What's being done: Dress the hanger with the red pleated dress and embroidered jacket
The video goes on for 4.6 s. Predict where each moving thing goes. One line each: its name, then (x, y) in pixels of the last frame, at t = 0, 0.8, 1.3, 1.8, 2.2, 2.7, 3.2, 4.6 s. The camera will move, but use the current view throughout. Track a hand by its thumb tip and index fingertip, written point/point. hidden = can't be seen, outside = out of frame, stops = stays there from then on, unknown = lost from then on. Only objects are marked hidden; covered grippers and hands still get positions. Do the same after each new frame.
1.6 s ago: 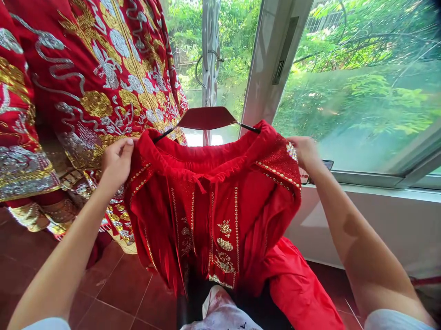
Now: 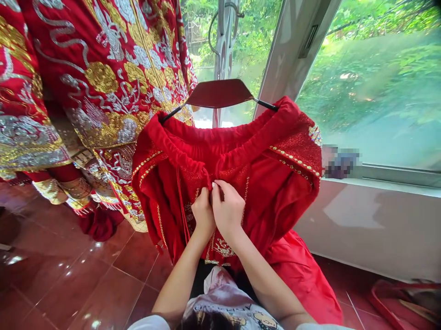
left hand: (209, 193)/(212, 197) (210, 195)/(214, 191) (208, 193)/(212, 199) (211, 191)/(214, 193) (211, 193)/(213, 200) (213, 171)/(206, 172) (217, 206)/(215, 215) (195, 207)/(206, 212)
right hand: (215, 185)/(211, 183) (208, 178)/(206, 186) (206, 180)/(203, 184) (206, 169)/(204, 181) (211, 164)/(217, 172) (218, 182)/(219, 193) (221, 190)/(221, 192) (208, 196)/(214, 201)

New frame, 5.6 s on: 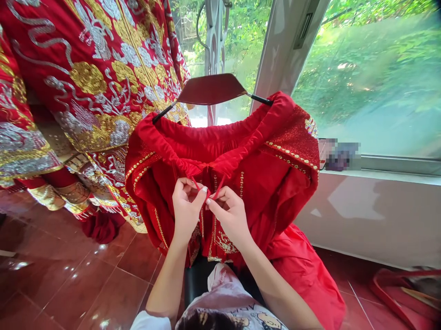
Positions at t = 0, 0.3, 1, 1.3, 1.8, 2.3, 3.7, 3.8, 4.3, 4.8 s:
red pleated dress: (219, 183) (219, 183) (218, 184) (219, 186) (215, 194) (212, 200) (214, 202) stops
left hand: (206, 188)/(196, 187) (206, 195)/(204, 196) (182, 191)/(183, 187) (167, 197)/(171, 185) (200, 189)/(191, 166) (169, 144)/(137, 129) (176, 142)/(167, 144) (175, 140)/(167, 144) (177, 144)/(179, 143) (155, 127)/(147, 129)
right hand: (206, 199)/(213, 203) (205, 199)/(213, 203) (204, 200)/(212, 206) (207, 199)/(215, 205) (206, 194)/(213, 199) (247, 154)/(264, 134) (231, 147)/(233, 148) (234, 149)/(236, 154) (232, 146)/(229, 140) (244, 132)/(239, 126)

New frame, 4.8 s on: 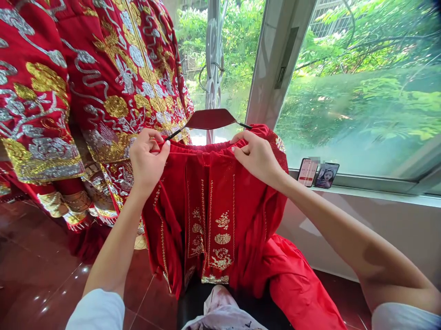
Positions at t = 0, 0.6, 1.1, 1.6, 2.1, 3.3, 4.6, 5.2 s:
red pleated dress: (212, 209) (211, 205) (212, 202) (212, 206) (215, 206) (216, 202) (216, 200) (216, 197)
left hand: (168, 144)/(162, 145) (190, 142)/(190, 141) (207, 157)/(206, 160) (197, 164)/(200, 165) (195, 160)/(195, 159) (192, 159)/(190, 160) (203, 190)/(202, 185) (205, 191)/(208, 191)
right hand: (237, 151)/(232, 146) (214, 150)/(209, 121) (209, 154)/(204, 125) (216, 159)/(221, 123) (218, 150)/(226, 124) (227, 152)/(229, 141) (207, 177)/(209, 187) (204, 169)/(205, 177)

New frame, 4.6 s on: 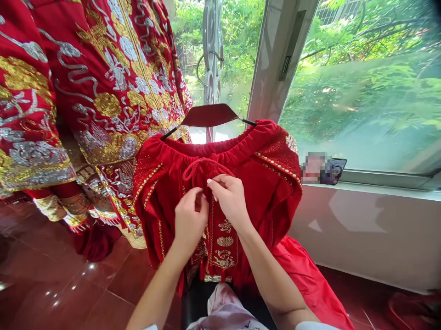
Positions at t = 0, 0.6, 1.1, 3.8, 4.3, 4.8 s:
red pleated dress: (217, 204) (216, 199) (212, 207) (211, 215) stops
red jacket with gold embroidery: (310, 284) (310, 284) (310, 284) (383, 223) (265, 267) (195, 294)
left hand: (203, 192)/(202, 186) (206, 191)/(208, 192) (151, 146)/(154, 136) (293, 301)/(286, 200) unknown
right hand: (207, 179)/(209, 189) (204, 170)/(205, 178) (278, 139)/(284, 121) unknown

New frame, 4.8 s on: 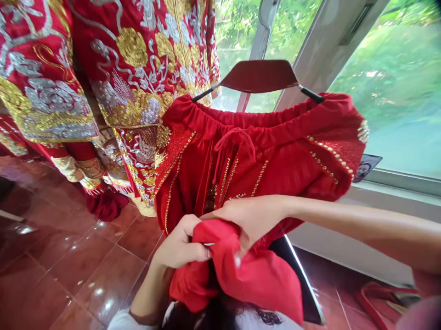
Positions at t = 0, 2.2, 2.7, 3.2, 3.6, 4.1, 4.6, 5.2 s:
red pleated dress: (241, 170) (241, 170) (241, 170) (241, 170) (241, 170) (253, 189) (252, 189) (257, 189)
red jacket with gold embroidery: (238, 270) (137, 163) (164, 173) (178, 186) (178, 191) (181, 195) (184, 200) (187, 176)
dark red clothes hanger: (260, 76) (260, 76) (260, 76) (256, 77) (264, 67) (269, 64) (273, 61) (289, 55)
left hand: (216, 247)/(202, 252) (137, 155)/(124, 143) (210, 148)/(207, 147) (214, 93)/(208, 86) (221, 103)/(211, 92) (225, 106)/(220, 97) (226, 100)/(217, 89) (267, 88)/(298, 53)

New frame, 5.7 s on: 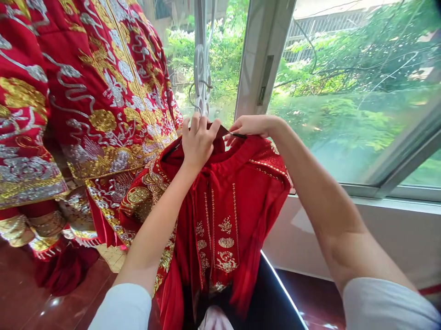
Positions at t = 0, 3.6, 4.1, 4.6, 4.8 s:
red jacket with gold embroidery: (148, 202) (202, 158) (208, 166) (219, 195) (226, 211)
dark red clothes hanger: (218, 131) (193, 135) stops
left hand: (211, 138)/(221, 121) (239, 131)/(236, 135) (251, 139)/(245, 112) (248, 99)/(258, 96) (196, 111)/(199, 113)
right hand: (227, 139)/(232, 140) (294, 128)/(301, 126) (275, 139)/(273, 138) unknown

